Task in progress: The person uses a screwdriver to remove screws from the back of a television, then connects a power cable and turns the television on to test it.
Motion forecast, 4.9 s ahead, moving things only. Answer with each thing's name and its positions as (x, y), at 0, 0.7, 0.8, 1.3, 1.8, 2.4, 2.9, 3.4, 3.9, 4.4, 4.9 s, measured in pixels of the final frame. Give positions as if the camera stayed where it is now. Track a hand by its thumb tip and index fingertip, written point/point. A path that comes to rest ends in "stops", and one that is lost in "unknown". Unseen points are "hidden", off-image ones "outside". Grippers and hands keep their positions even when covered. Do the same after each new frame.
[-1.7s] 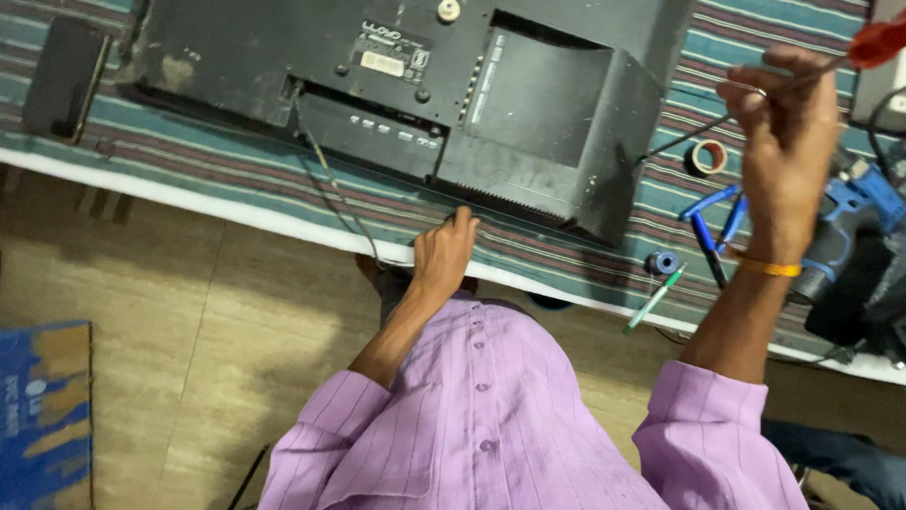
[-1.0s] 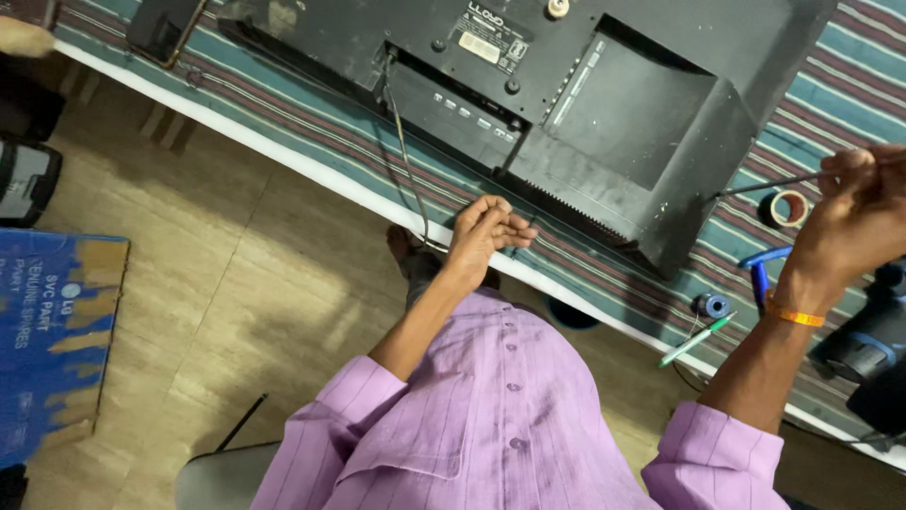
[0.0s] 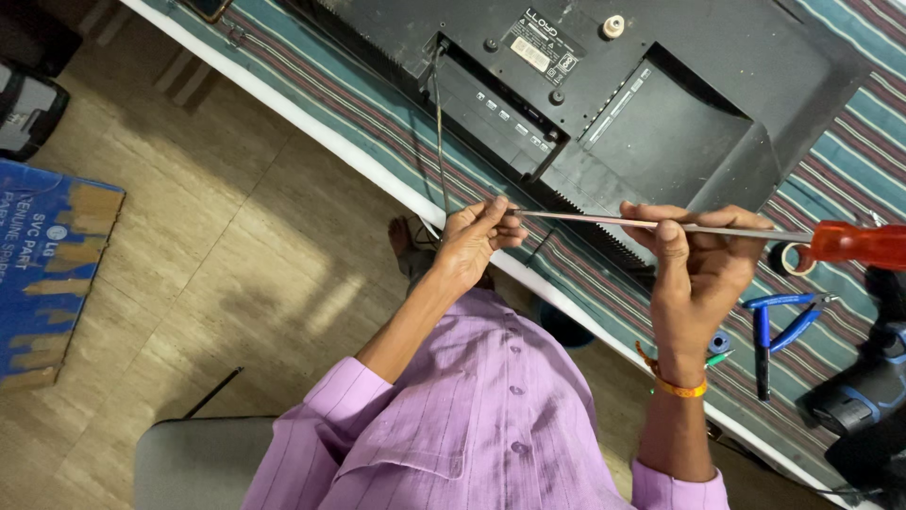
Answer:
long screwdriver with red handle: (750, 234) (733, 135) (693, 94) (639, 83) (652, 81) (655, 127) (654, 155) (633, 173) (616, 104) (660, 48) outside
left hand: (497, 201)/(509, 208) (486, 210)/(503, 202) (483, 216)/(501, 212) (478, 221)/(498, 229) (472, 216)/(492, 224) (462, 161)/(481, 159) (463, 85)/(478, 99) (454, 51)/(479, 68) (453, 41)/(470, 66) (488, 14)/(500, 45) outside
right hand: (670, 222)/(698, 227) (625, 152)/(650, 146) (596, 131)/(616, 120) (545, 141)/(571, 131) (563, 130)/(563, 112) (552, 136)/(561, 114) (571, 131)/(573, 131) (607, 142)/(630, 159) (590, 72)/(610, 95) (626, 22)/(649, 51) outside

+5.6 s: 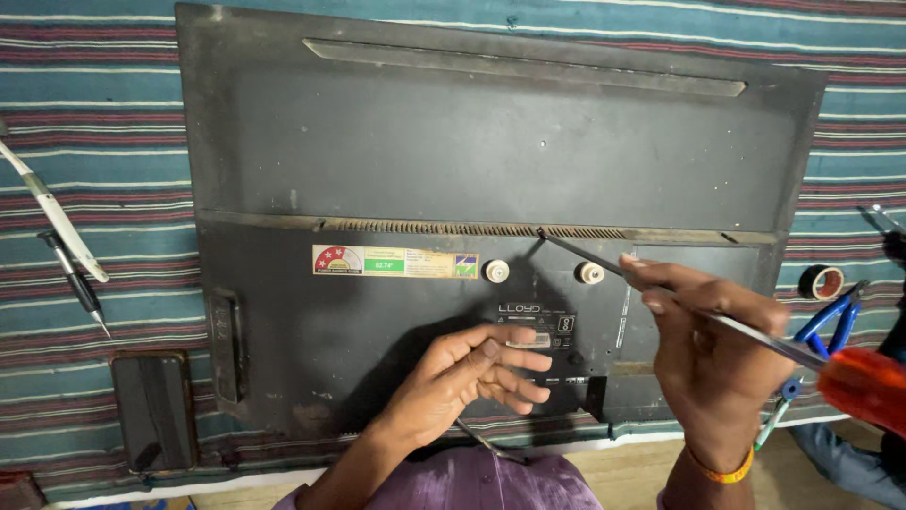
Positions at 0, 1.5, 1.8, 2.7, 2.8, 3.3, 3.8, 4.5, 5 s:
long screwdriver with red handle: (764, 340) (789, 275) (768, 241) (729, 430) outside outside outside outside outside
left hand: (488, 338)/(530, 337) (422, 444)/(441, 414) (425, 461)/(439, 427) (369, 430)/(415, 398) (354, 421)/(405, 390) (388, 431)/(416, 404) (383, 414)/(424, 417) (392, 400)/(419, 407) (415, 405)/(428, 422)
right hand: (659, 289)/(704, 294) (665, 274)/(670, 283) (653, 260)/(666, 265) (755, 441)/(755, 431) outside outside outside outside outside

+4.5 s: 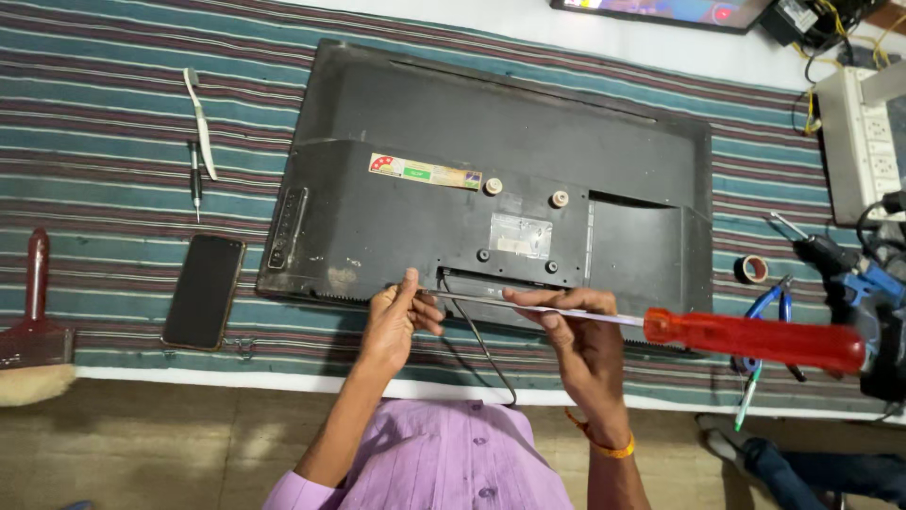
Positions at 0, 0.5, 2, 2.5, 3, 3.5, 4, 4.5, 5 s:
long screwdriver with red handle: (644, 323) (667, 348) (512, 276) (509, 276) (507, 321) (481, 328) (478, 324) (491, 306) (516, 328)
left hand: (407, 271)/(425, 296) (424, 285)/(430, 317) (375, 342)/(403, 354) (339, 384)/(363, 387) (102, 282)/(85, 275) (76, 249)/(85, 235) (99, 236)/(87, 234) (217, 249)/(218, 248) (352, 303)/(362, 303)
right hand: (547, 313)/(558, 300) (556, 336)/(580, 309) (462, 319)/(455, 303) (448, 307)/(457, 302) (462, 313)/(459, 310) (466, 316)/(474, 321) (462, 316)/(463, 321) (463, 311)/(456, 309) (459, 316)/(460, 321)

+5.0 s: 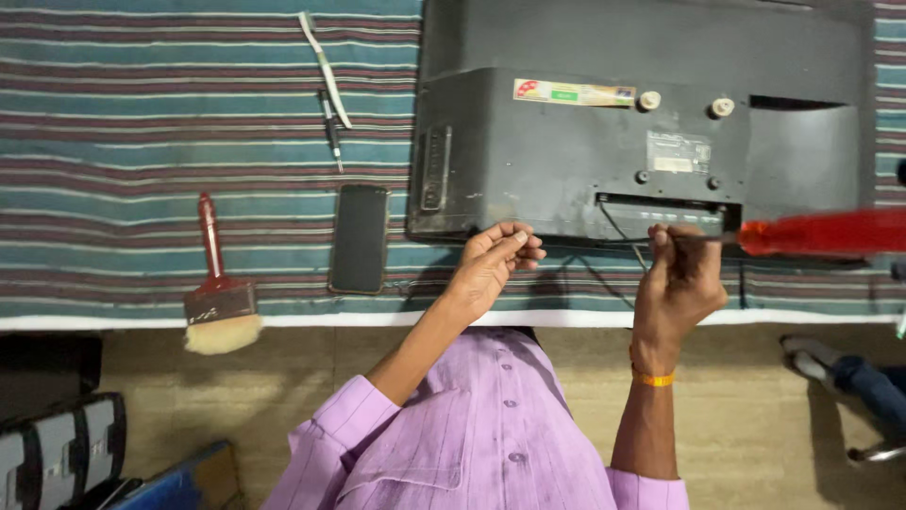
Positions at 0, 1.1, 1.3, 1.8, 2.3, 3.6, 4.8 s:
long screwdriver with red handle: (743, 237) (901, 345) outside outside outside outside outside
left hand: (520, 235)/(528, 234) (617, 224)/(627, 232) (623, 223)/(630, 231) (644, 244)/(654, 239) (618, 252)/(636, 271) (621, 258)/(635, 268) (599, 218)/(614, 227)
right hand: (664, 232)/(665, 237) (816, 302)/(850, 319) (816, 297)/(853, 311) outside (892, 176)/outside (900, 145)/outside (878, 271)/(887, 286)

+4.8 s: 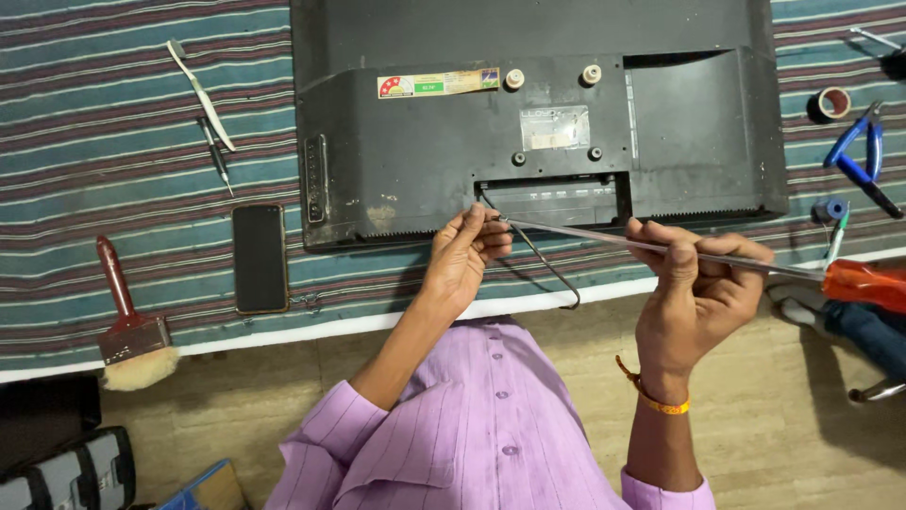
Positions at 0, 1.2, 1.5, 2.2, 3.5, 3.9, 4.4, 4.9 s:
long screwdriver with red handle: (750, 264) (736, 281) (751, 282) (833, 113) (771, 58) (774, 63) (751, 215) (711, 238)
left hand: (473, 208)/(492, 215) (480, 204)/(499, 214) (473, 198)/(507, 204) (480, 231)/(506, 245) (472, 228)/(489, 264) (487, 236)/(499, 224) (434, 202)/(476, 196) (438, 202)/(475, 193)
right hand: (688, 236)/(705, 250) (647, 251)/(676, 255) (652, 244)/(686, 253) (749, 117)/(768, 119) (713, 64)/(730, 61) (742, 66)/(745, 76) (675, 196)/(698, 204) (652, 222)/(678, 232)

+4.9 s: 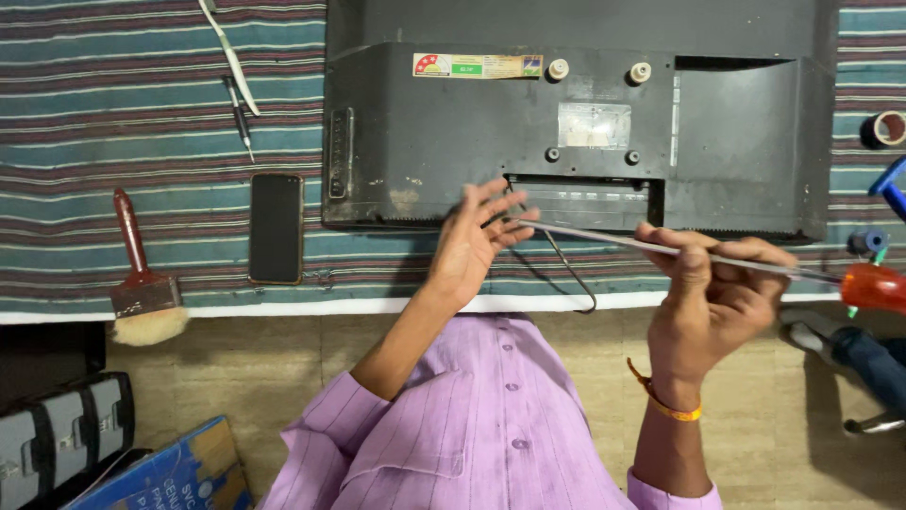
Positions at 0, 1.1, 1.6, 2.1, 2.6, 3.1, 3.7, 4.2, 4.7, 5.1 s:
long screwdriver with red handle: (757, 265) (734, 270) (797, 169) (756, 104) (728, 79) (630, 145) (643, 145) (718, 154) (724, 260) (725, 269)
left hand: (465, 192)/(504, 186) (495, 205)/(507, 201) (479, 206)/(505, 211) (462, 226)/(487, 234) (435, 218)/(459, 227) (228, 192)/(229, 195) (240, 180)/(233, 175) (239, 172)/(229, 173) (459, 205)/(472, 204) (476, 209)/(493, 208)
right hand: (694, 240)/(721, 254) (683, 244)/(712, 254) (706, 153)/(733, 154) (660, 112)/(682, 118) (642, 101)/(651, 86) (664, 121)/(663, 119) (661, 146)/(659, 142) (696, 129)/(699, 141) (690, 240)/(701, 243) (664, 246)/(674, 251)

